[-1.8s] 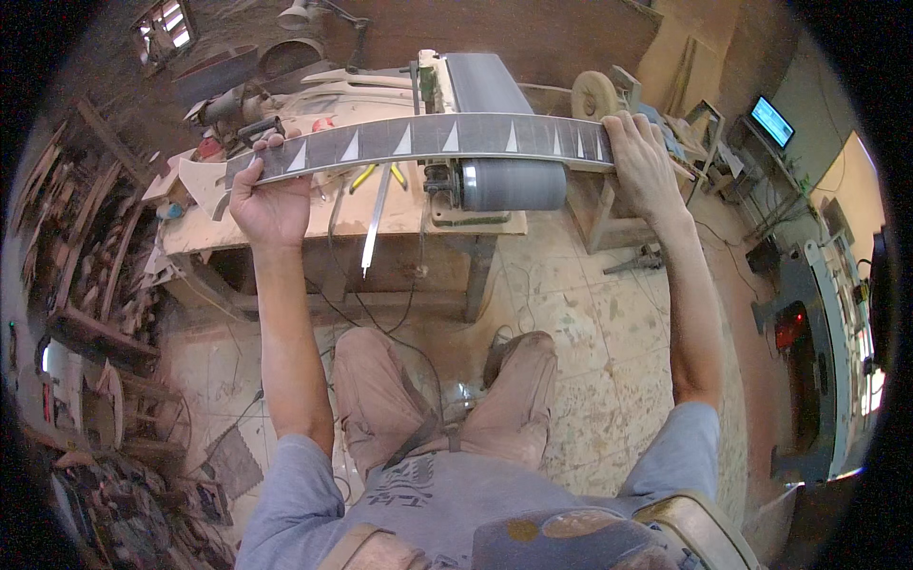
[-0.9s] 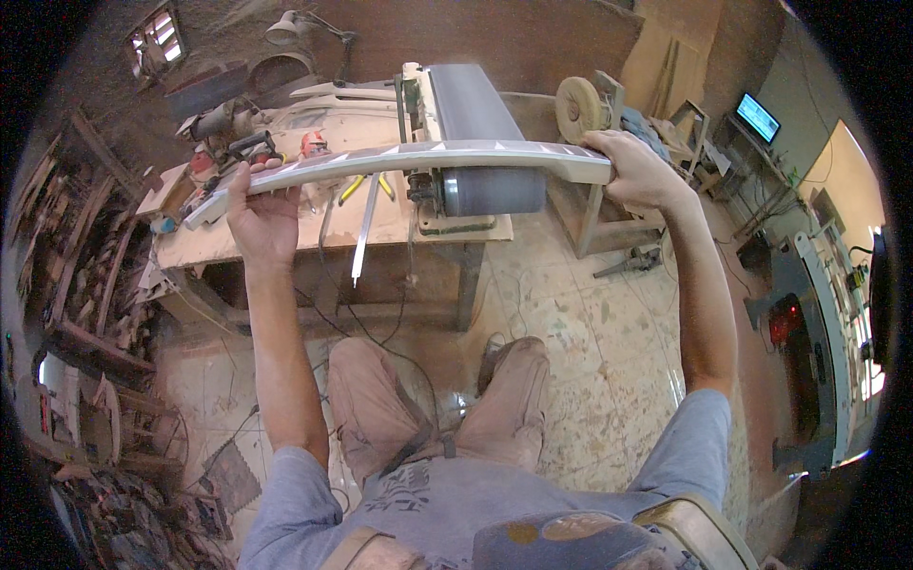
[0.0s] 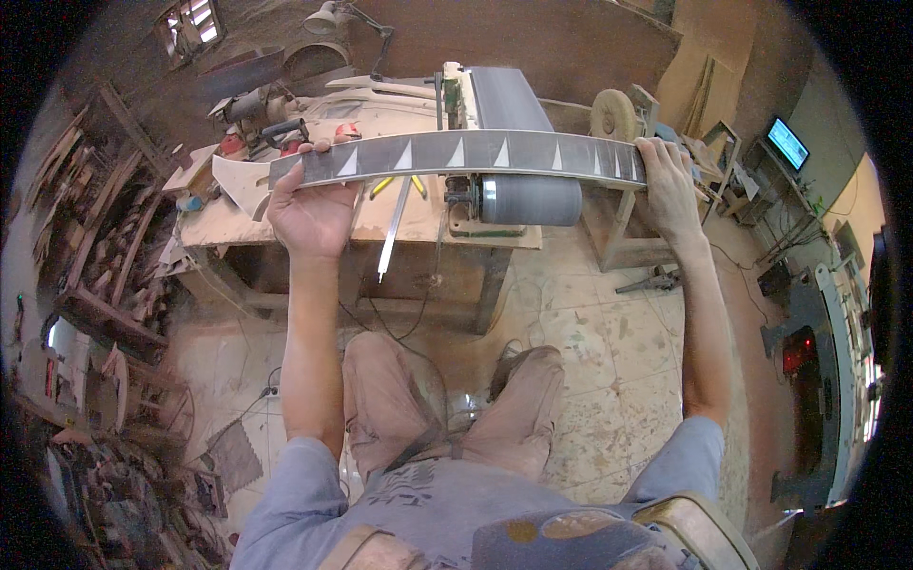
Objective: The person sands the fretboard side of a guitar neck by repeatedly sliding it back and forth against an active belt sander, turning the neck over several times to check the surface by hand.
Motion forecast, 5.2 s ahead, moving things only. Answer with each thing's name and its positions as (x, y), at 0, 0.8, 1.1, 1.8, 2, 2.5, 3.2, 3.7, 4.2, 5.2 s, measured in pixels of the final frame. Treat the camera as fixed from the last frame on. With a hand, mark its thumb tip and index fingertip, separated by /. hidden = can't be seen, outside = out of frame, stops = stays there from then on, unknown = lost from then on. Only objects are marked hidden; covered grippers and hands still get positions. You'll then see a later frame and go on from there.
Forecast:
guitar neck with triangular inlays: (459, 151) (468, 151) (474, 151) (475, 163) (474, 160) (467, 147) (465, 155) (459, 148) (500, 152) (478, 151)
left hand: (291, 170)/(306, 141) (295, 168)/(307, 144) (284, 165)/(297, 144) (272, 179)/(299, 160) (271, 175)/(300, 156) (265, 162)/(287, 142) (258, 172)/(285, 151) (283, 160)/(312, 136) (340, 153)/(365, 132) (290, 166)/(313, 142)
right hand: (647, 171)/(637, 142) (661, 172)/(665, 146) (655, 169)/(656, 144) (648, 200)/(632, 167) (646, 194)/(631, 162) (637, 166)/(639, 142) (639, 176)/(626, 154) (657, 177)/(651, 148) (688, 186)/(691, 154) (666, 178)/(666, 150)

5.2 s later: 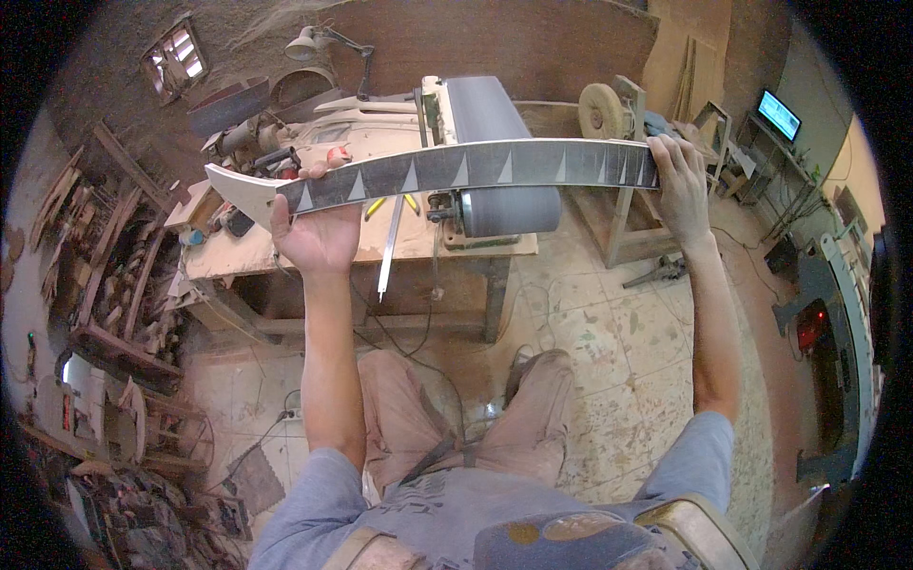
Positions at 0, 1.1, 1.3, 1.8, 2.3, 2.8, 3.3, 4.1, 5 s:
guitar neck with triangular inlays: (456, 165) (442, 166) (439, 166) (447, 168) (448, 163) (500, 159) (492, 161) (474, 164) (450, 165)
left hand: (277, 200)/(298, 174) (248, 206)/(272, 175) (243, 210)/(270, 180) (243, 208)/(277, 180) (270, 200)/(297, 171) (345, 172)/(360, 150) (332, 186)/(355, 156) (295, 193)/(321, 163) (265, 200)/(294, 173)
right hand: (654, 168)/(650, 140) (624, 161)/(617, 134) (621, 162)/(615, 136) (617, 179)/(601, 146) (648, 164)/(644, 135) (686, 180)/(683, 148) (689, 175)/(688, 144) (671, 169)/(671, 143) (648, 164)/(643, 137)

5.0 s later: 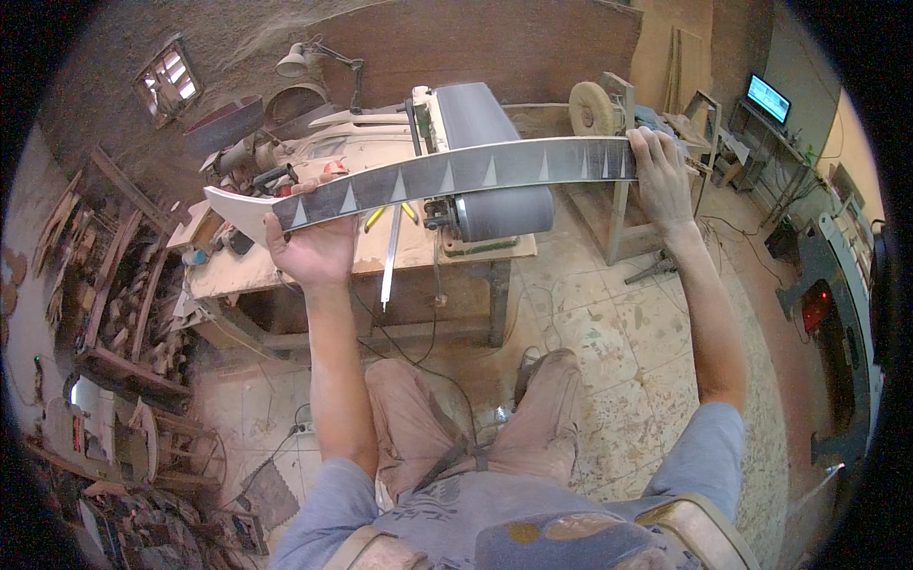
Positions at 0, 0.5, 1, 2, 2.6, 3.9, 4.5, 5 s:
guitar neck with triangular inlays: (442, 174) (440, 182) (430, 178) (426, 177) (466, 189) (485, 173) (548, 166) (544, 159)
left hand: (266, 219)/(292, 191) (246, 235)/(279, 202) (239, 237)/(268, 197) (241, 233)/(266, 196) (251, 206)/(271, 198) (346, 176)/(349, 190) (426, 179)/(423, 168) (424, 166)/(423, 155)
right hand: (637, 158)/(630, 132) (622, 173)/(603, 149) (607, 157)/(600, 132) (602, 158)/(594, 136) (671, 237)/(638, 209) (673, 197)/(652, 163) (708, 187)/(693, 147) (702, 169)/(692, 133)

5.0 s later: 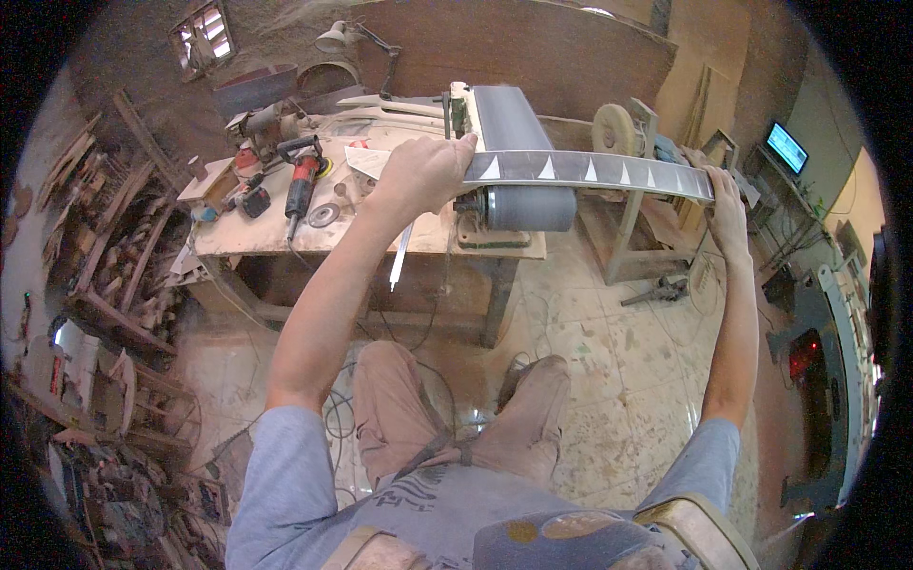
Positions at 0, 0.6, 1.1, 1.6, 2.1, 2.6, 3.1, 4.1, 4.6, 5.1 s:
guitar neck with triangular inlays: (571, 168) (571, 169) (570, 168) (567, 168) (571, 167) (559, 171) (559, 170) (563, 170) (545, 168) (537, 166)
left hand: (460, 154)/(459, 144) (474, 139)/(453, 161) (475, 138)/(455, 159) (474, 142)/(452, 162) (477, 140)/(454, 147) (447, 162)/(448, 151) (461, 140)/(440, 154) (463, 143)/(444, 150) (423, 153)/(414, 157) (416, 144)/(403, 156)
right hand: (715, 202)/(710, 167) (719, 194)/(717, 164) (717, 195)/(717, 164) (715, 197)/(715, 163) (720, 193)/(722, 166) (714, 208)/(708, 171) (716, 196)/(719, 167) (721, 203)/(726, 172) (709, 201)/(708, 171) (692, 199)/(705, 167)

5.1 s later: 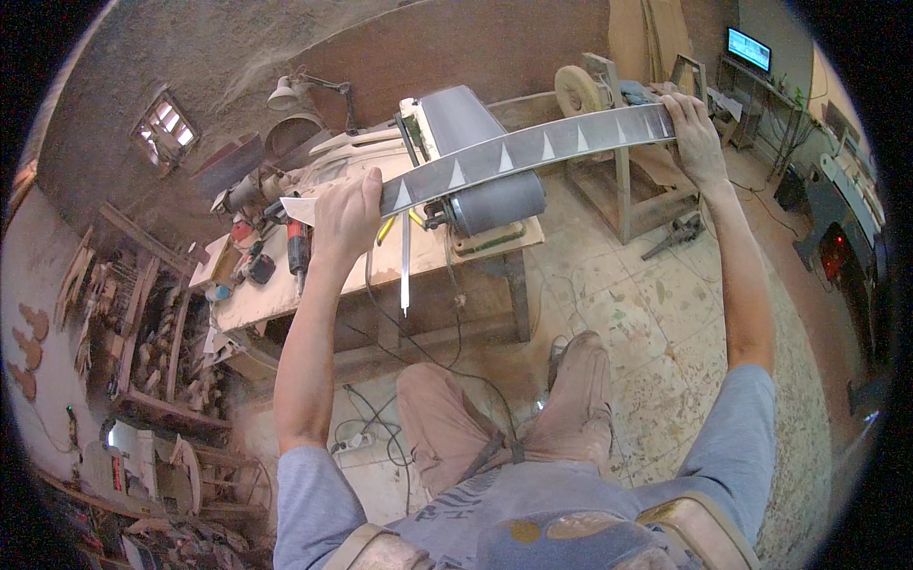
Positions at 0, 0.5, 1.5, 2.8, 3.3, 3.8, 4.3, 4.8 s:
guitar neck with triangular inlays: (496, 157) (487, 161) (478, 165) (492, 156) (509, 154) (482, 162) (494, 158) (467, 165)
left hand: (374, 178)/(369, 191) (369, 183)/(362, 199) (358, 193)/(352, 192) (369, 173)/(364, 192) (398, 180)/(386, 183) (365, 186)/(359, 196) (373, 171)/(366, 184) (345, 195)/(342, 197)
right hand: (666, 133)/(666, 96) (657, 139)/(660, 100) (657, 142)/(654, 104) (675, 124)/(664, 97) (688, 132)/(672, 102) (672, 133)/(660, 102) (682, 123)/(674, 96) (656, 138)/(650, 101)

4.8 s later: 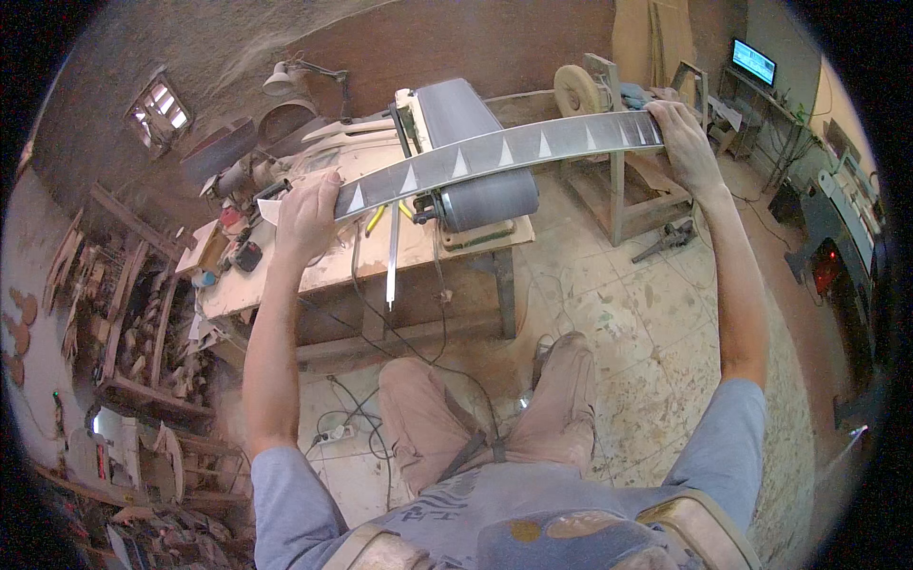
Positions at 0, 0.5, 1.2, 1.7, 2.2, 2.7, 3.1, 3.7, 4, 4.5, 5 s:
guitar neck with triangular inlays: (462, 160) (457, 160) (451, 164) (439, 167) (425, 170) (422, 173) (418, 176) (418, 179) (415, 172) (399, 179) (488, 156)
left hand: (336, 184)/(333, 186) (319, 183)/(317, 192) (307, 207)/(302, 204) (284, 199)/(285, 209) (284, 220)/(281, 201) (274, 209)/(271, 213) (267, 229)/(267, 209) (258, 220)/(255, 217) (265, 224)/(262, 214) (256, 229)/(252, 222) (373, 174)/(367, 182)
right hand: (655, 144)/(652, 106) (648, 133)/(643, 103) (633, 147)/(623, 111) (628, 134)/(620, 102) (619, 137)/(607, 111) (613, 130)/(606, 105) (603, 142)/(592, 114) (604, 137)/(597, 111) (590, 133)/(582, 111) (584, 135)/(573, 110) (683, 136)/(667, 106)

